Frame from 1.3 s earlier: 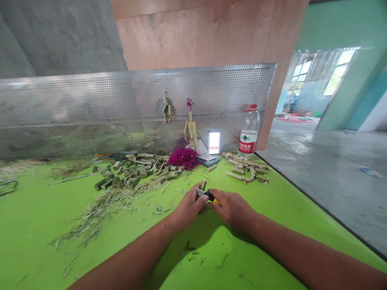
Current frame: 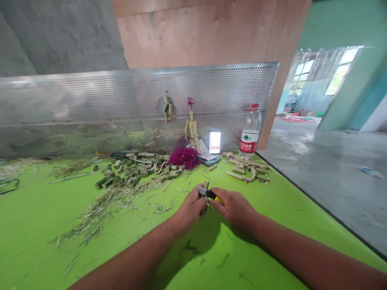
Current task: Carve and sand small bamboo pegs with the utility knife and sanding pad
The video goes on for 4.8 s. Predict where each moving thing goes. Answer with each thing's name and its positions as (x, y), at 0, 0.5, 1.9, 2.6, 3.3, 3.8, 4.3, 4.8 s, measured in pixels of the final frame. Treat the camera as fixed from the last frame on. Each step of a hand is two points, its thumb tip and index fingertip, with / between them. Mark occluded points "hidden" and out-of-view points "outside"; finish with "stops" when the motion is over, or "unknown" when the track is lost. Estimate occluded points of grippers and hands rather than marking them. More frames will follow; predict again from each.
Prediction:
yellow and black utility knife: (212, 195) (218, 185) (215, 190) (219, 185) (223, 179) (214, 195) (224, 178) (212, 197)
small bamboo peg: (204, 188) (201, 187) (203, 191) (202, 187) (206, 191) (204, 187) (210, 195) (205, 189)
left hand: (208, 199)/(208, 195) (207, 195)/(208, 188) (209, 199)/(210, 196) (207, 199)/(209, 189) (210, 200)/(212, 193) (210, 197)/(210, 188) (215, 205)/(216, 199) (210, 203)/(209, 196)
right hand: (210, 201)/(210, 197) (217, 189)/(218, 190) (214, 193)/(215, 192) (216, 190)/(217, 191) (220, 185)/(222, 186) (212, 199)/(215, 200) (222, 183)/(225, 188) (212, 203)/(215, 202)

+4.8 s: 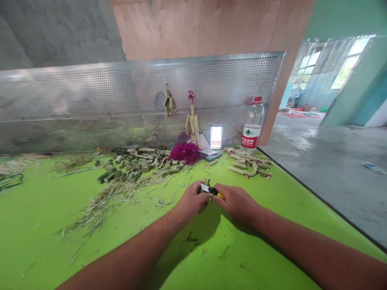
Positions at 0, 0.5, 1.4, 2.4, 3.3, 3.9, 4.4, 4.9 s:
yellow and black utility knife: (213, 191) (225, 174) (220, 179) (215, 186) (215, 188) (216, 188) (231, 168) (216, 187)
left hand: (212, 197)/(210, 190) (212, 192)/(211, 185) (210, 190)/(211, 188) (209, 194)/(209, 188) (211, 192)/(212, 193) (212, 193)/(210, 192) (216, 191)/(218, 188) (210, 191)/(209, 191)
right hand: (213, 197)/(216, 196) (221, 178)/(226, 182) (220, 181)/(224, 185) (214, 191)/(218, 193) (216, 188)/(220, 192) (214, 193)/(218, 195) (228, 173)/(232, 178) (215, 192)/(220, 194)

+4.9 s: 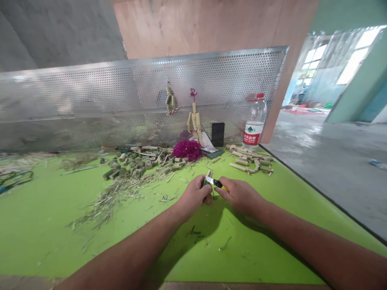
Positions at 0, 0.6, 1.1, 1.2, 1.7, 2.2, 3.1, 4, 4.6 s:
yellow and black utility knife: (218, 184) (238, 163) (217, 184) (218, 184) (224, 174) (238, 163) (218, 185) (218, 183) (227, 172)
left hand: (213, 187)/(211, 186) (215, 189)/(215, 186) (212, 187)/(211, 188) (211, 186)/(211, 187) (212, 186)/(213, 182) (215, 187)/(215, 184) (213, 186)/(213, 189) (212, 184)/(211, 190) (211, 182)/(217, 180)
right hand: (217, 188)/(222, 190) (232, 168)/(237, 174) (216, 189)/(221, 190) (216, 190)/(220, 190) (222, 178)/(228, 182) (233, 167)/(238, 172) (216, 190)/(220, 190) (215, 190)/(220, 191) (225, 175)/(230, 179)

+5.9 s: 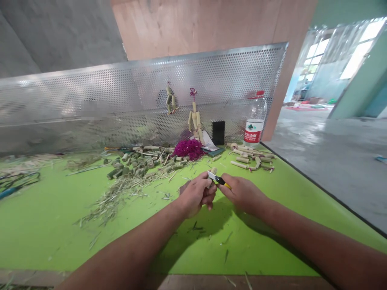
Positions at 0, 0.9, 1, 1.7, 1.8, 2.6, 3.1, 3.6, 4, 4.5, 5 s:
yellow and black utility knife: (221, 180) (220, 180) (223, 178) (220, 180) (220, 181) (224, 175) (237, 171) (238, 174) (238, 173) (238, 174) (237, 176)
small bamboo peg: (212, 174) (211, 173) (212, 175) (210, 172) (211, 172) (211, 172) (216, 178) (216, 179) (217, 180) (217, 179) (213, 175)
left hand: (213, 181)/(213, 183) (214, 183)/(212, 187) (215, 183)/(216, 186) (212, 180)/(214, 177) (212, 179)/(213, 180) (213, 180)/(218, 178) (216, 181)/(220, 182) (217, 183)/(222, 180) (218, 185)/(222, 181) (219, 184)/(222, 179) (214, 178)/(219, 176)
right hand: (220, 186)/(223, 188) (220, 186)/(223, 188) (221, 181)/(225, 184) (219, 186)/(222, 187) (218, 187)/(221, 187) (225, 177)/(229, 181) (225, 177)/(222, 170) (225, 179)/(227, 180) (226, 178)/(230, 182) (225, 177)/(225, 177) (224, 180)/(229, 184)

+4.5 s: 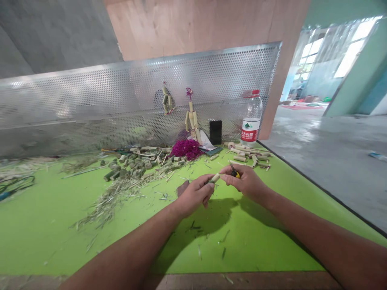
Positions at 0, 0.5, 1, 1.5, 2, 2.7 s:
yellow and black utility knife: (235, 172) (233, 175) (231, 178) (230, 189) (230, 188) (226, 176)
small bamboo peg: (214, 179) (210, 174) (211, 175) (205, 174) (196, 167) (207, 174)
left hand: (215, 184)/(219, 178) (211, 178)/(216, 175) (213, 180)/(217, 173) (208, 176)/(210, 175) (199, 169)/(199, 164) (207, 174)/(213, 172)
right hand: (222, 176)/(222, 176) (221, 179)/(226, 183) (217, 182)/(222, 188) (218, 197)/(228, 200) (217, 199)/(226, 200) (217, 179)/(222, 180)

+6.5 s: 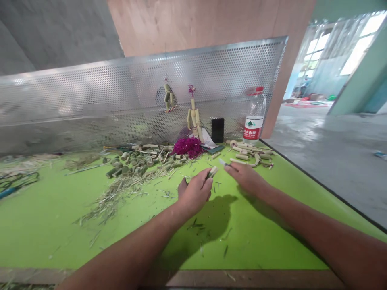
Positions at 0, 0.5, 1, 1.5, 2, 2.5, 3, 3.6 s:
yellow and black utility knife: (228, 166) (220, 178) (236, 160) (231, 164) (237, 154) (231, 160) (233, 162) (229, 169)
small bamboo peg: hidden (211, 170) (205, 169) (170, 175) (188, 147) (202, 161) (199, 166) (206, 165)
brown sanding pad: (182, 187) (182, 187) (182, 187) (164, 195) (199, 160) (211, 161) (205, 160) (205, 160)
right hand: (227, 166)/(232, 176) (216, 181)/(223, 188) (232, 159)/(237, 167) (226, 165)/(231, 172) (232, 157)/(234, 159) (227, 163)/(230, 164) (228, 165)/(232, 166) (224, 172)/(228, 173)

